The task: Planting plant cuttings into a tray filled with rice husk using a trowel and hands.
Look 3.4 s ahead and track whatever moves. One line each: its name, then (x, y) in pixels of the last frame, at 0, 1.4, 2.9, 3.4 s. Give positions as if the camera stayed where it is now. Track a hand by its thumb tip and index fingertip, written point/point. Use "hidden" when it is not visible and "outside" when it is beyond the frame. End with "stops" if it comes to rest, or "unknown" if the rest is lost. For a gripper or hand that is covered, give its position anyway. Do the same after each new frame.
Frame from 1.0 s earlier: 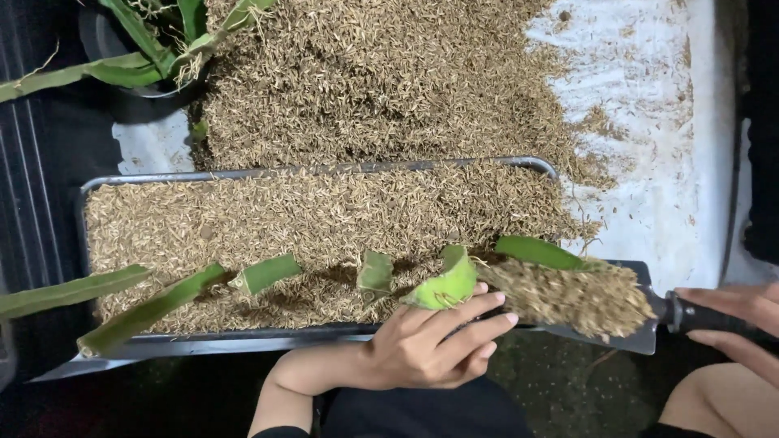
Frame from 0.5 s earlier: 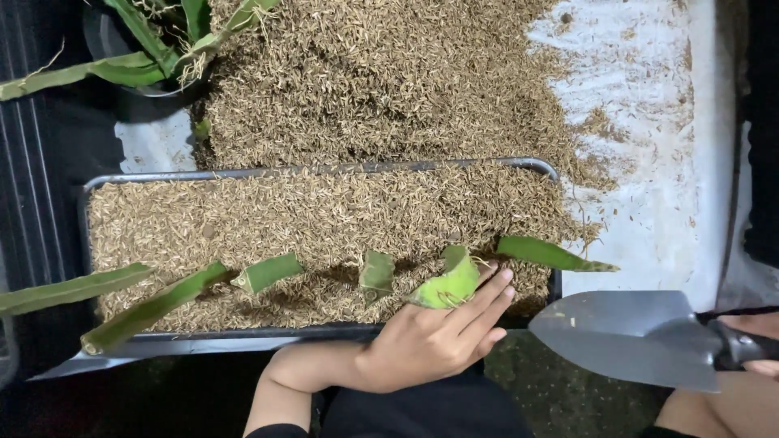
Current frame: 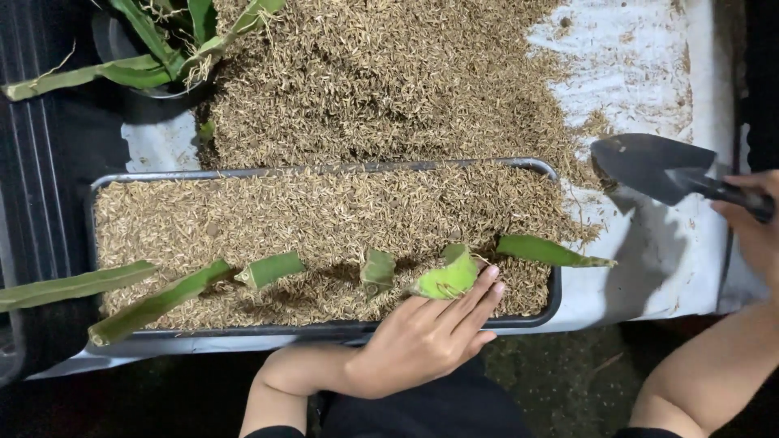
dark metal hand trowel: (672, 173) (614, 137) (530, 93) (530, 93)
left hand: (496, 331)/(500, 285) (489, 323)/(498, 280) (486, 318)/(495, 274) (493, 322)/(498, 277)
right hand: (697, 193)/(716, 174) (685, 139)/(673, 104) (531, 185)/(472, 221) (595, 229)/(526, 189)

